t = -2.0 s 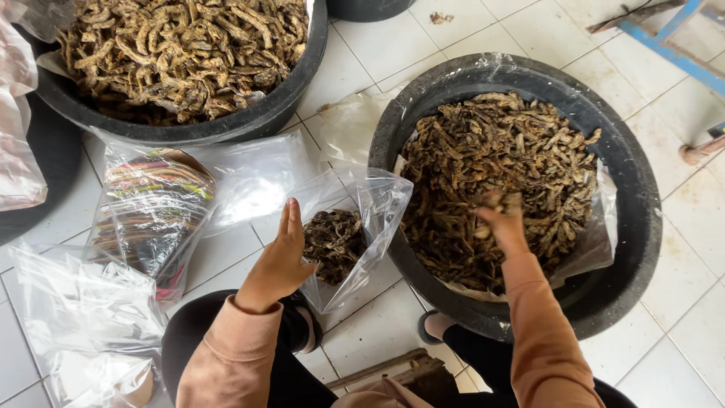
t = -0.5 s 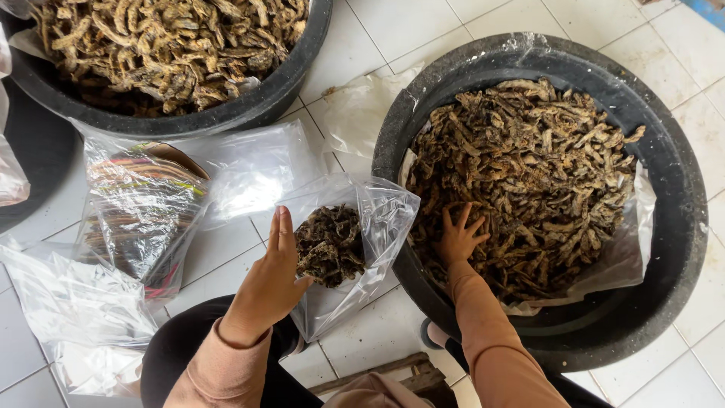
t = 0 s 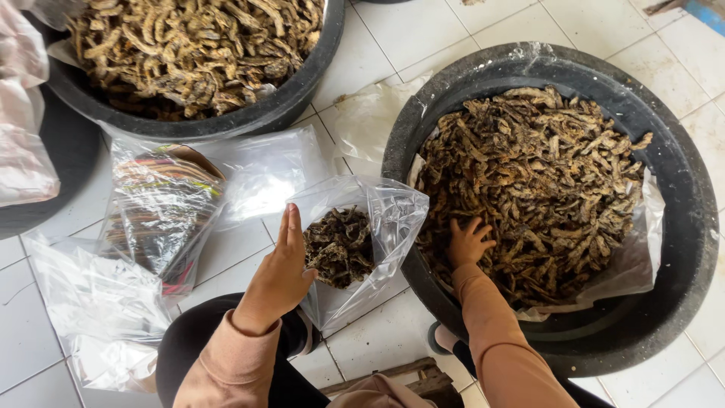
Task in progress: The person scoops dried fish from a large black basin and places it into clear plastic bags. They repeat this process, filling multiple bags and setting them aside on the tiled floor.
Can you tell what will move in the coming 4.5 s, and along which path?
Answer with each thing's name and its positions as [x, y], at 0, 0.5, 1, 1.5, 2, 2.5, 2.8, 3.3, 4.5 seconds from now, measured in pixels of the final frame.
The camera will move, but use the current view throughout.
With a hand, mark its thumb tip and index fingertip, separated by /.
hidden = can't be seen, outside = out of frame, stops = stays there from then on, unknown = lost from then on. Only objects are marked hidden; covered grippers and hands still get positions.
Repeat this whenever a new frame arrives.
clear plastic bag of dried fish: [349, 244] [350, 253] [347, 247] [347, 242] [340, 242] [335, 234] [325, 250] [346, 276] [345, 263]
handful of dried fish: hidden hidden [477, 237] [478, 199] [331, 238] hidden hidden hidden hidden
left hand: [308, 276]/[290, 208] [311, 267]/[284, 201] [307, 269]/[284, 201] [309, 258]/[291, 189] [292, 254]/[275, 184] [278, 231]/[236, 225] [266, 230]/[262, 236] [299, 224]/[298, 244] [295, 214]/[299, 233]
right hand: [458, 236]/[456, 215] [458, 255]/[475, 225] [467, 257]/[482, 224] [470, 216]/[465, 184] [339, 258]/[340, 221] [399, 191]/[429, 201] [359, 230]/[384, 242] [412, 204]/[413, 212] [418, 247]/[443, 269]

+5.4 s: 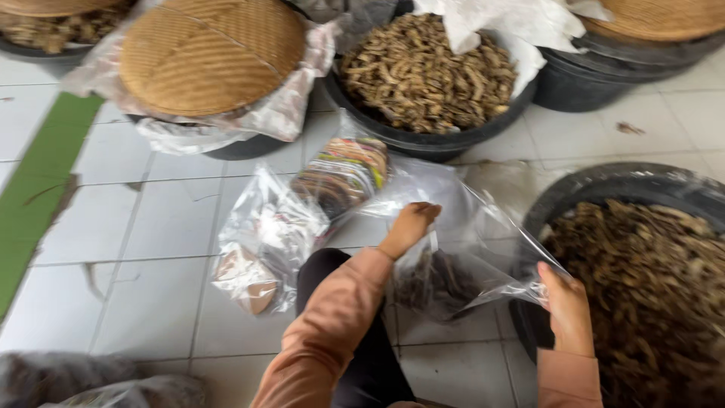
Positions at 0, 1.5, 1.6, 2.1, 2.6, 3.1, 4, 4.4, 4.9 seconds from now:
clear plastic bag of dried fish: [453, 263] [445, 223] [442, 226] [415, 249] [468, 219] [445, 243] [443, 227] [429, 261] [437, 260]
left hand: [417, 222]/[422, 218] [464, 248]/[463, 247] [467, 265]/[466, 267] [456, 247]/[442, 230] [497, 219]/[495, 189] outside [492, 265]/[480, 232] [494, 302]/[491, 293] [443, 220]/[452, 217]
right hand: [544, 269]/[545, 282] [565, 264]/[569, 275] [555, 264]/[572, 263] [540, 253]/[567, 234] [555, 300]/[584, 293] [571, 301]/[587, 294] [580, 258]/[600, 216] [573, 256]/[574, 224] [578, 245]/[565, 224]

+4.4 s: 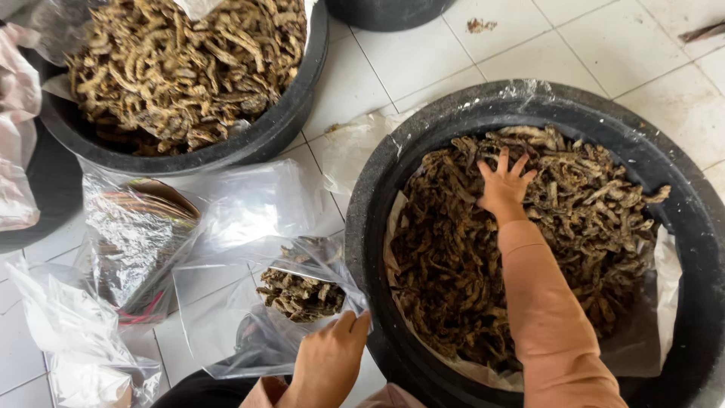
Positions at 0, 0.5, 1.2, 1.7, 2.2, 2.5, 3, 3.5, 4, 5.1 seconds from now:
clear plastic bag of dried fish: [283, 300] [288, 301] [278, 291] [293, 282] [313, 266] [306, 270] [287, 285] [295, 282] [291, 283] [300, 258]
handful of dried fish: hidden hidden [483, 209] [501, 242] [309, 266] hidden hidden hidden hidden hidden
left hand: [364, 330]/[362, 316] [273, 256]/[284, 247] [292, 341]/[297, 338] [256, 281]/[241, 262] [258, 274]/[249, 224] [263, 291]/[232, 238] [304, 370]/[306, 364] [312, 345]/[304, 311] [310, 350]/[300, 315] [263, 290]/[238, 247]
right hand: [484, 204]/[479, 165] [489, 188]/[473, 165] [481, 219]/[502, 202] [477, 252]/[482, 231] [300, 283]/[326, 249] [340, 267]/[345, 232] [447, 246]/[484, 207] [445, 230]/[462, 199] [480, 227]/[473, 198] [439, 278]/[414, 272]

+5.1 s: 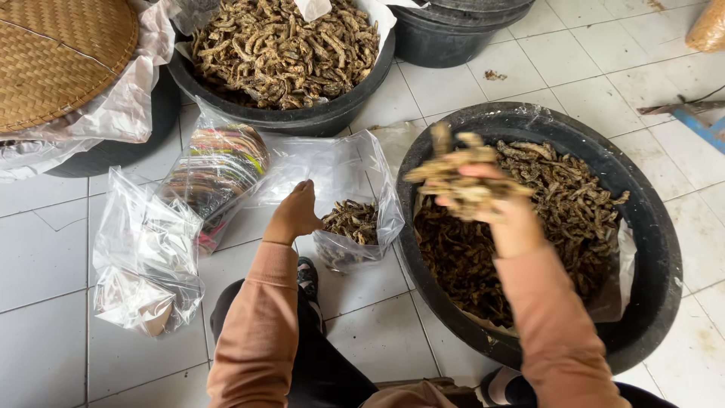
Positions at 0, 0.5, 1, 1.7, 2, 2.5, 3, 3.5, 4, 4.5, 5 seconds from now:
clear plastic bag of dried fish: [351, 210] [348, 207] [339, 213] [342, 223] [342, 221] [336, 222] [345, 211] [359, 217] [349, 205] [321, 223] [312, 234]
handful of dried fish: hidden hidden hidden hidden hidden [511, 241] [548, 229] [356, 178] hidden hidden hidden
left hand: [321, 226]/[308, 188] [314, 221]/[299, 175] [312, 209]/[289, 183] [315, 215]/[286, 193] [316, 215]/[290, 193] [302, 225]/[290, 191] [297, 211]/[306, 182] [315, 200]/[318, 163] [296, 207]/[302, 168] [265, 215]/[264, 181] [261, 213]/[256, 182]
right hand: [489, 192]/[476, 181] [348, 186]/[348, 180] [498, 244]/[531, 248] [493, 230]/[530, 215] [498, 237]/[520, 213] [503, 253]/[518, 232] [543, 235]/[565, 220] [362, 195]/[357, 161] [390, 195]/[386, 166] [503, 216]/[526, 177] [528, 208]/[522, 178]

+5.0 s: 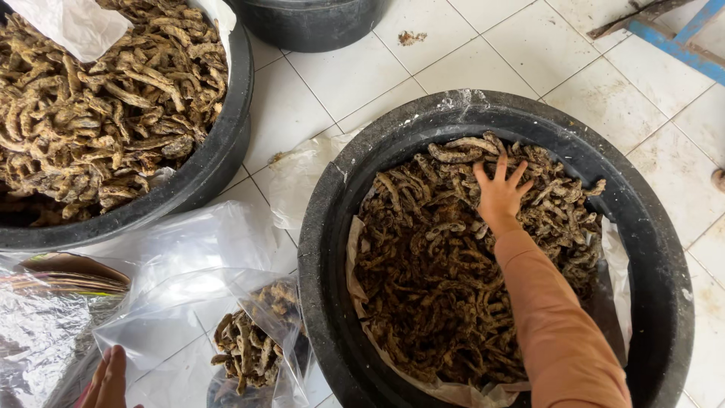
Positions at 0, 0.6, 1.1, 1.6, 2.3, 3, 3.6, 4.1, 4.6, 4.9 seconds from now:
clear plastic bag of dried fish: [227, 340] [238, 333] [244, 311] [250, 340] [235, 332] [226, 348] [232, 344] [240, 329] [253, 335] [250, 335]
handful of dried fish: hidden [486, 197] [524, 224] [228, 306] hidden hidden hidden hidden hidden hidden
handful of dried fish: hidden hidden hidden hidden hidden hidden [507, 195] [528, 206] [230, 281] hidden
left hand: [136, 357]/[118, 312] [154, 377]/[132, 321] [184, 342]/[146, 291] [191, 349]/[148, 296] [171, 384]/[135, 323] [155, 366]/[121, 319] [163, 390]/[125, 332] [190, 366]/[149, 311] [186, 346]/[151, 288] [185, 354]/[153, 296]
right hand: [490, 194]/[474, 158] [492, 222]/[487, 192] [514, 248]/[575, 205] [205, 349]/[229, 295] [443, 241]/[475, 207] [501, 215]/[496, 168] [512, 204]/[496, 187] [508, 217]/[539, 181] [212, 296]/[227, 280] [230, 342]/[246, 266]

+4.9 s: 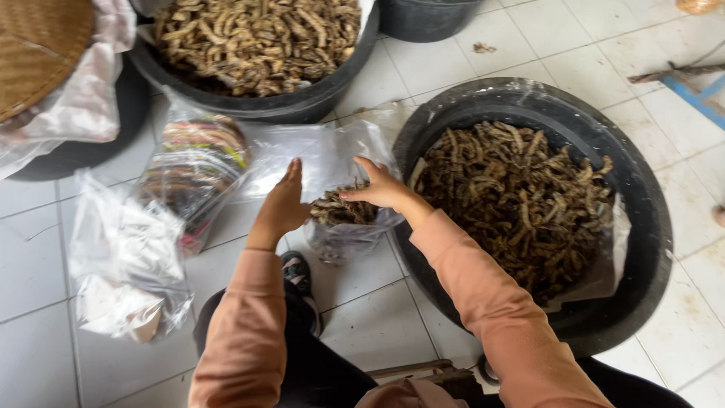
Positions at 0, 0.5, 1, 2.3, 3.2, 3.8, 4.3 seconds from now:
clear plastic bag of dried fish: [346, 206] [319, 209] [320, 214] [347, 193] [346, 199] [340, 204] [349, 206]
handful of dried fish: hidden hidden [528, 218] [544, 159] hidden hidden hidden
left hand: [301, 205]/[293, 159] [279, 214]/[263, 180] [283, 213]/[266, 182] [306, 210]/[291, 164] [310, 215]/[288, 173] [309, 215]/[293, 171] [314, 221]/[298, 175]
right hand: [339, 199]/[353, 160] [509, 205]/[547, 200] [508, 213]/[539, 213] [543, 168]/[541, 168] [488, 167]/[487, 159] [496, 239]/[518, 247] [451, 253]/[481, 228]

